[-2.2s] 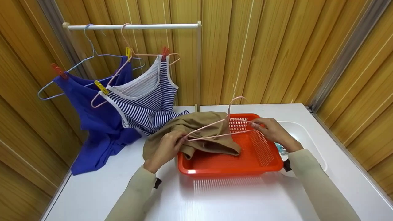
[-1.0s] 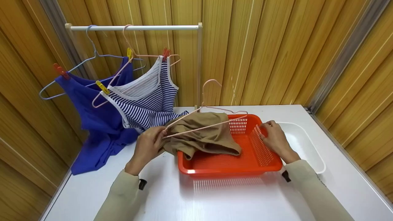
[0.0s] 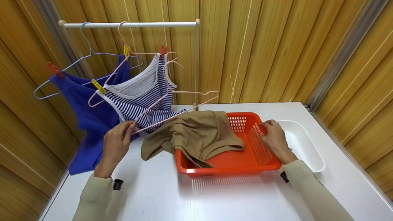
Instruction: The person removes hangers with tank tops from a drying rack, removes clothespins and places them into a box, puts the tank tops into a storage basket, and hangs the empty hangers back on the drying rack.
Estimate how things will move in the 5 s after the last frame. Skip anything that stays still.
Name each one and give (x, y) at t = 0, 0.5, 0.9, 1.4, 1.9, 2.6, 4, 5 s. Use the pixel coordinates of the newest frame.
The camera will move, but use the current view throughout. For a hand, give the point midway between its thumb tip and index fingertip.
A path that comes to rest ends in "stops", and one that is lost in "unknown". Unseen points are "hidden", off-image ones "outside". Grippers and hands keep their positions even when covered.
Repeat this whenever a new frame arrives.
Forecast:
pink wire hanger: (172, 102) (158, 95) (148, 91) (150, 76) (161, 67) (166, 60) (163, 64) (163, 64)
left hand: (137, 126) (123, 124) (116, 121) (120, 108) (133, 96) (144, 87) (155, 101) (178, 133)

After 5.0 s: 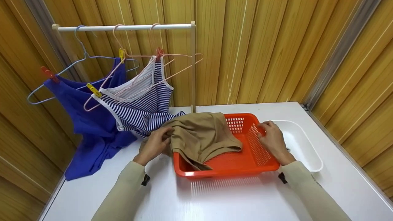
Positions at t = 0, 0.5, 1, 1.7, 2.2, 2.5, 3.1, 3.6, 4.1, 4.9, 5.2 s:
brown tank top: (193, 137) (195, 137) (201, 138) (197, 138) (197, 138) (197, 137) (201, 137) (205, 137) (201, 137) stops
left hand: (176, 136) (175, 129) (195, 124) (181, 131) (169, 145) (167, 145) (173, 119) (202, 136) (184, 128) (175, 138) (172, 134)

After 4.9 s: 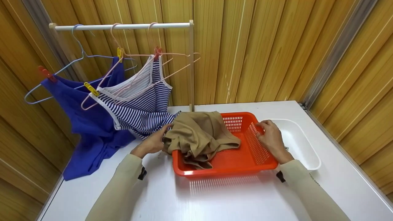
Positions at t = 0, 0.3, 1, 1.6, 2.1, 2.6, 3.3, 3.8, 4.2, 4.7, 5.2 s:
left hand: (174, 137) (170, 133) (174, 109) (176, 110) (174, 109) (201, 115) (191, 125) (176, 122) (154, 111) (119, 90) (90, 85)

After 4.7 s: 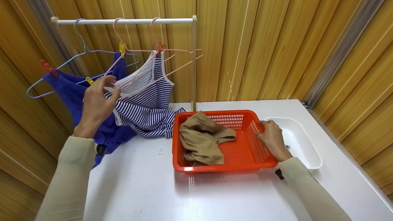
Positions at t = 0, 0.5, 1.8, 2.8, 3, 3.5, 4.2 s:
pink wire hanger: (128, 60) (128, 60) (132, 61) (129, 58) (124, 56) (120, 53) (122, 68)
navy and white striped tank top: (144, 101) (144, 101) (145, 102) (143, 103) (141, 103) (140, 102) (139, 111)
red clothespin: (160, 48) (160, 48) (160, 48) (160, 47) (156, 44) (151, 37) (153, 54)
yellow clothespin: (90, 82) (90, 82) (99, 85) (95, 84) (92, 83) (86, 85) (89, 99)
left hand: (120, 85) (92, 80) (113, 86) (109, 86) (105, 85) (100, 86) (103, 100)

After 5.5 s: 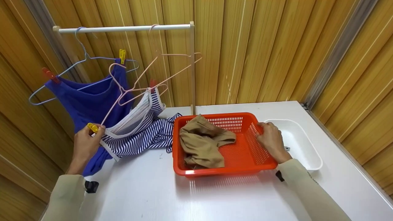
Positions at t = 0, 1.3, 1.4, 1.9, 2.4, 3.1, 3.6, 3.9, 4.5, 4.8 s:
pink wire hanger: (126, 100) (120, 116) (120, 116) (120, 119) (132, 114) (154, 101) (171, 87) (183, 78) (214, 79) (221, 94)
navy and white striped tank top: (141, 130) (138, 141) (138, 141) (137, 144) (142, 139) (154, 129) (165, 119) (176, 111) (198, 111) (207, 119)
red clothespin: (153, 85) (151, 102) (151, 102) (153, 106) (164, 100) (189, 88) (208, 76) (222, 65) (255, 68) (259, 88)
yellow clothespin: (93, 128) (82, 146) (82, 146) (80, 150) (91, 143) (111, 127) (127, 113) (137, 104) (163, 102) (172, 113)
left hand: (105, 128) (97, 147) (97, 148) (95, 151) (104, 145) (125, 129) (141, 115) (151, 107) (175, 106) (184, 116)

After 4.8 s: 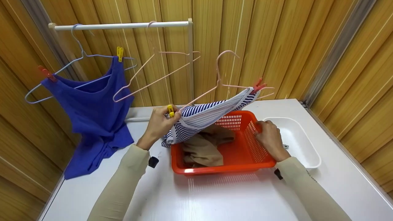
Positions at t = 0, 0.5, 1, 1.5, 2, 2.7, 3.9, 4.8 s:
pink wire hanger: (220, 92) (217, 106) (215, 115) (219, 120) stops
navy and white striped tank top: (206, 118) (205, 122) (200, 124) stops
red clothespin: (259, 86) (253, 102) (245, 112) (248, 116) (248, 116) (249, 116) (271, 112) (279, 141)
yellow clothespin: (171, 111) (172, 122) (174, 132) (175, 136) stops
left hand: (183, 115) (184, 126) (184, 135) (186, 138) (186, 140) (186, 141) (187, 141) (188, 143)
right hand: (260, 129) (260, 129) (260, 129) (261, 130) (263, 116) (253, 116) (273, 111) (280, 130)

